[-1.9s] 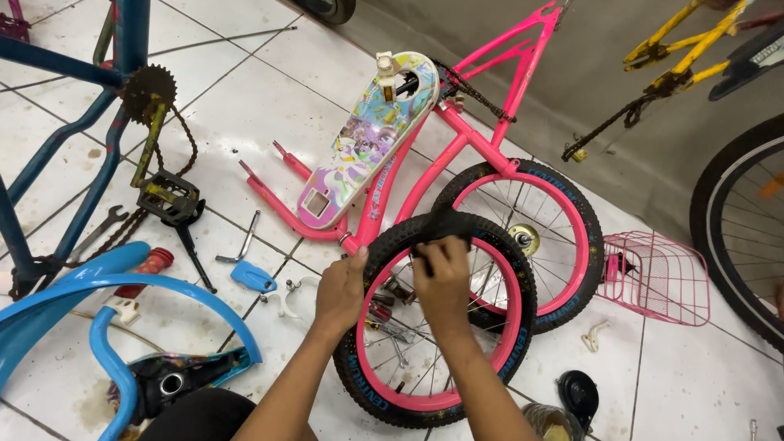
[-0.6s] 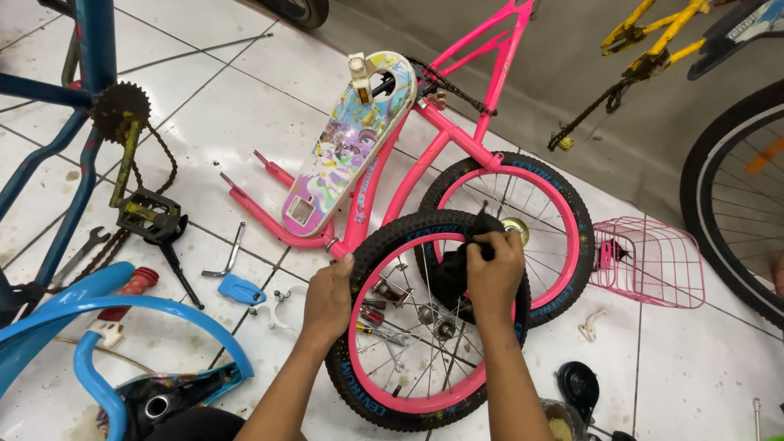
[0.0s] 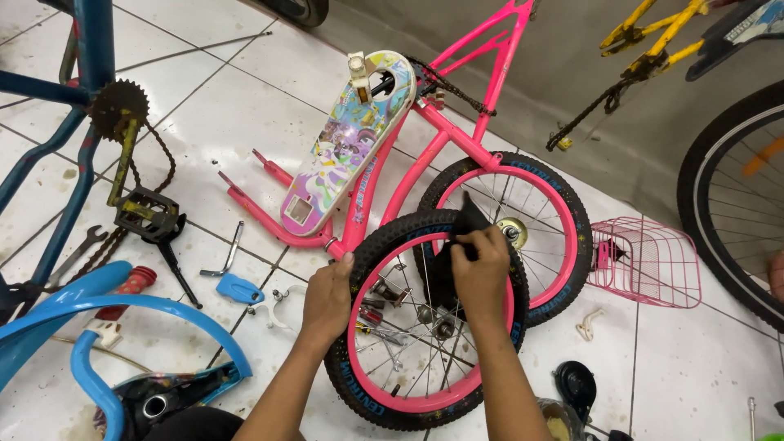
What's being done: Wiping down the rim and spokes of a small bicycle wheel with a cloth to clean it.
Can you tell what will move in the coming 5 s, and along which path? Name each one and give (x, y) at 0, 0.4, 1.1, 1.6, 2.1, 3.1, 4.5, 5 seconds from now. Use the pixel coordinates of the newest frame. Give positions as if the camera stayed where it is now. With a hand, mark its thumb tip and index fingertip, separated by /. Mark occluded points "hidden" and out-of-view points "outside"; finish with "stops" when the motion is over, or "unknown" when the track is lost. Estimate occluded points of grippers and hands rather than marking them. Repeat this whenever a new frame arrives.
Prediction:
black cloth: (456, 251) (399, 245) (459, 245) (435, 240) (434, 240) (405, 258) (441, 238) (456, 261)
right hand: (453, 249)/(454, 245) (389, 274)/(387, 274) (458, 246)/(456, 240) (399, 265)/(400, 251) (400, 264)/(399, 255) (375, 288)/(372, 288) (429, 242)/(430, 243) (469, 243)/(470, 242)

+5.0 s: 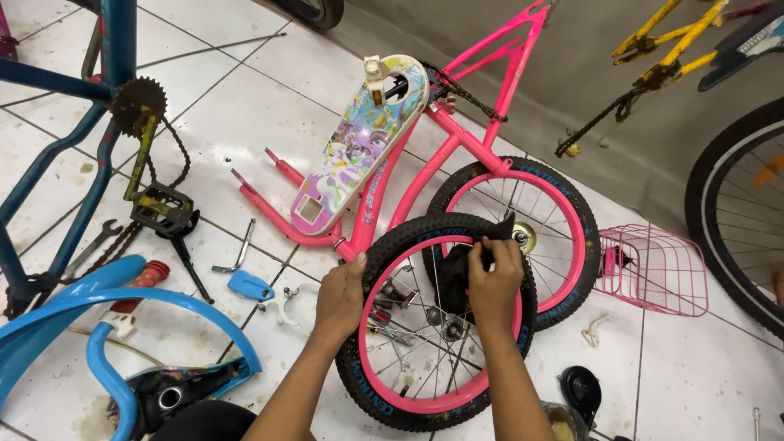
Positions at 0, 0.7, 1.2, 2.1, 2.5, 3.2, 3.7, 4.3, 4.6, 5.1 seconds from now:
small pink-rimmed bicycle wheel with silver hub: (435, 321) (437, 323) (438, 318) (448, 320) (457, 329) (438, 332) (436, 340) (446, 337) stops
black cloth: (466, 263) (420, 263) (477, 299) (464, 372) (451, 389) (463, 404) (394, 330) (429, 296) (416, 322) (446, 272)
left hand: (359, 253)/(363, 295) (360, 253)/(363, 296) (364, 252)/(365, 286) (380, 315)/(369, 277) (390, 317)/(370, 271) (364, 284)/(377, 313) (368, 278)/(378, 315) (358, 284)/(372, 327) (359, 291)/(378, 327) (359, 287)/(366, 328)
right hand: (479, 246)/(480, 245) (374, 295)/(374, 291) (512, 303)/(504, 284) (451, 339)/(467, 323) (454, 343)/(466, 339) (465, 350)/(481, 341) (397, 333)/(429, 282) (404, 284)/(440, 252) (359, 339)/(400, 288) (416, 262)/(459, 235)

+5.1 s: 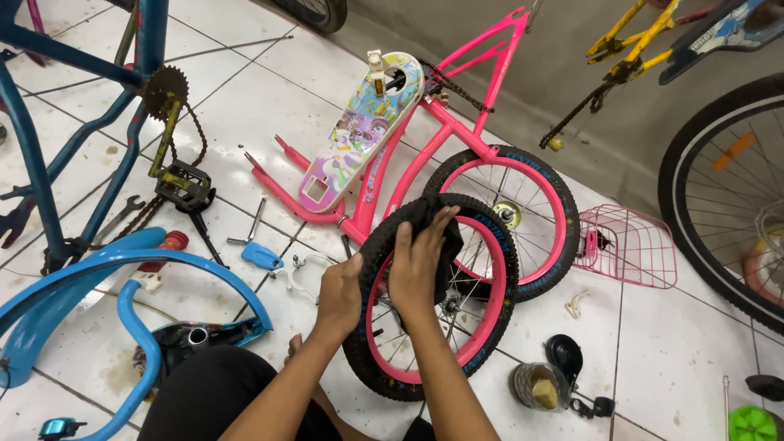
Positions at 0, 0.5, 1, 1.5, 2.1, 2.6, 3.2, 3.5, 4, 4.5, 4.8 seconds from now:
black cloth: (431, 235) (403, 281) (407, 270) (414, 255) (398, 281) (384, 318) (365, 318) (385, 287) (374, 326) (390, 280) (408, 249)
left hand: (355, 250)/(362, 289) (354, 251)/(360, 280) (350, 254)/(358, 284) (351, 252)/(363, 287) (351, 252)/(360, 280) (339, 238)/(357, 277) (342, 237)/(374, 254) (348, 243)/(376, 259) (353, 243)/(381, 262) (352, 248)/(377, 260) (345, 253)/(372, 265)
right hand: (405, 224)/(444, 205) (342, 306)/(370, 262) (351, 286)/(380, 240) (370, 262)/(409, 229) (350, 321)/(365, 275) (364, 363)/(357, 332) (341, 355)/(357, 308) (347, 312)/(369, 273) (342, 373)/(360, 324) (347, 297)/(376, 253) (381, 264)/(401, 228)

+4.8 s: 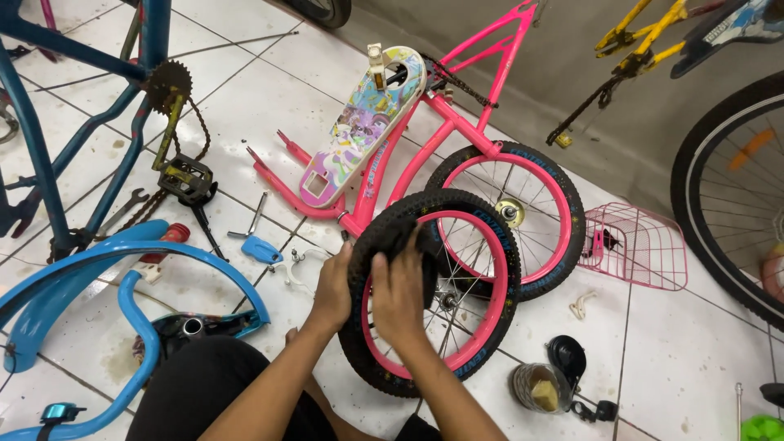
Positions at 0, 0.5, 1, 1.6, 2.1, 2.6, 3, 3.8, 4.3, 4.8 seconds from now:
small pink-rimmed bicycle wheel with silver hub: (430, 292) (429, 288) (431, 286) (426, 277) (419, 279) (418, 286) stops
black cloth: (405, 245) (389, 291) (377, 315) (420, 340) (449, 336) (460, 342) (484, 323) (498, 265) (494, 274) (479, 284)
left hand: (344, 248)/(371, 261) (335, 240)/(367, 257) (341, 236)/(377, 240) (374, 240)/(363, 245) (361, 237)/(348, 244) (361, 265)/(349, 239) (409, 323)/(430, 278) (403, 317)/(424, 281) (403, 314)/(420, 277) (416, 298)/(420, 281)
right hand: (378, 260)/(400, 224) (335, 330)/(350, 286) (340, 347)/(353, 301) (415, 381)/(413, 370) (450, 367)/(451, 358) (444, 370)/(444, 362) (464, 364)/(467, 350) (469, 303)/(489, 259) (482, 326)/(483, 278) (482, 321)/(466, 290)

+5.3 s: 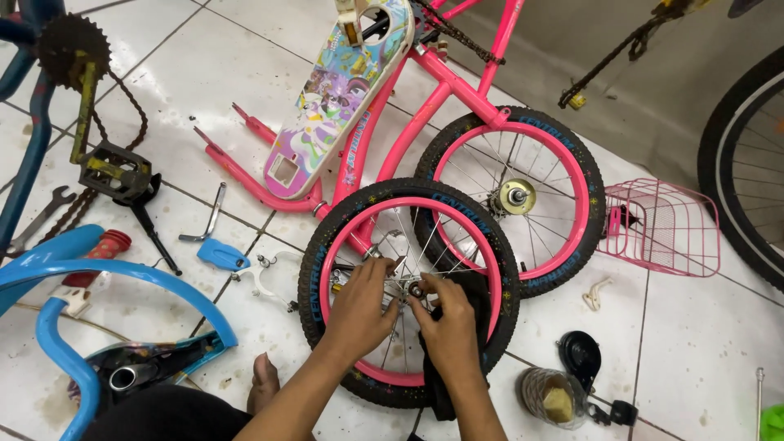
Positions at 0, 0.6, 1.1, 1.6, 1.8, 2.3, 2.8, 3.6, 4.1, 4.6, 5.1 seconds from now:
small pink-rimmed bicycle wheel with silver hub: (409, 292) (410, 289) (408, 290) (409, 286) (408, 288) (408, 286) (408, 288) (408, 288) (408, 287) (405, 279) (405, 276)
black cloth: (458, 328) (457, 327) (455, 330) (454, 330) (453, 332) (452, 333) (454, 336) (450, 339) (448, 340) (442, 354) (434, 371)
left hand: (393, 301)/(392, 266) (393, 304)/(395, 263) (393, 308)/(397, 268) (419, 299)/(424, 289) (415, 298)/(420, 293) (416, 294)/(414, 289) (414, 299)/(413, 292) (392, 280)/(396, 264) (368, 292)/(379, 264) (368, 279)/(390, 271) (403, 273)/(403, 264)
right hand: (410, 304)/(420, 275) (411, 302)/(417, 275) (413, 299)/(413, 280) (417, 301)/(419, 272) (420, 301)/(430, 257) (414, 296)/(424, 275) (415, 298)/(417, 280) (405, 307)/(413, 276) (410, 314)/(417, 277) (415, 300)/(428, 289) (419, 301)/(434, 292)

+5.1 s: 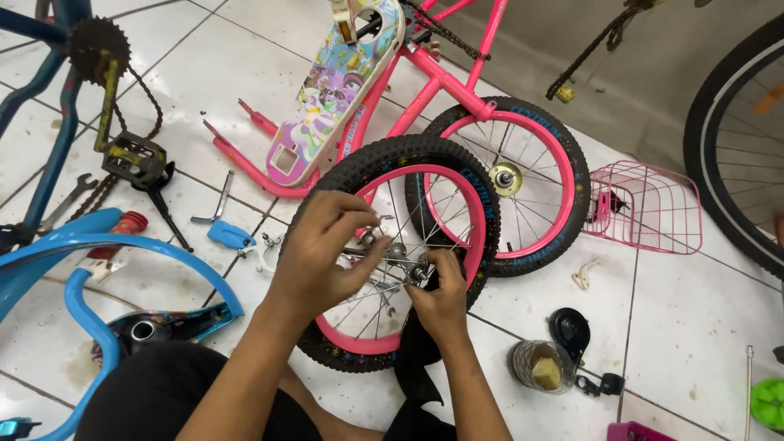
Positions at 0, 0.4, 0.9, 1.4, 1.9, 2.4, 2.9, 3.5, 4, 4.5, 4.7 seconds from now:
small pink-rimmed bicycle wheel with silver hub: (392, 254) (393, 257) (389, 256) (391, 255) (392, 254) (365, 229) (326, 194) (308, 192) (241, 174) (270, 179) (280, 182)
black cloth: (420, 339) (423, 341) (432, 329) (474, 316) (471, 320) (476, 306) stops
silver wrench: hidden hidden (381, 286) (381, 286) (381, 286) (394, 293) (406, 299) (422, 293) stops
left hand: (381, 237)/(380, 227) (353, 245)/(334, 231) (343, 243)/(339, 225) (342, 238)/(335, 214) (342, 242)/(334, 212) (291, 258)/(287, 216) (240, 239)/(241, 199) (219, 241)/(224, 197) (171, 246)/(155, 212) (186, 237)/(189, 193) (199, 234)/(202, 196)
right hand: (406, 277)/(419, 267) (409, 274)/(424, 261) (444, 315)/(464, 280) (469, 304)/(504, 277) (449, 295)/(478, 283) (447, 300)/(441, 292) (413, 305)/(409, 293) (380, 315)/(381, 290) (311, 301)/(298, 283) (354, 320)/(351, 315) (390, 314)/(388, 310)

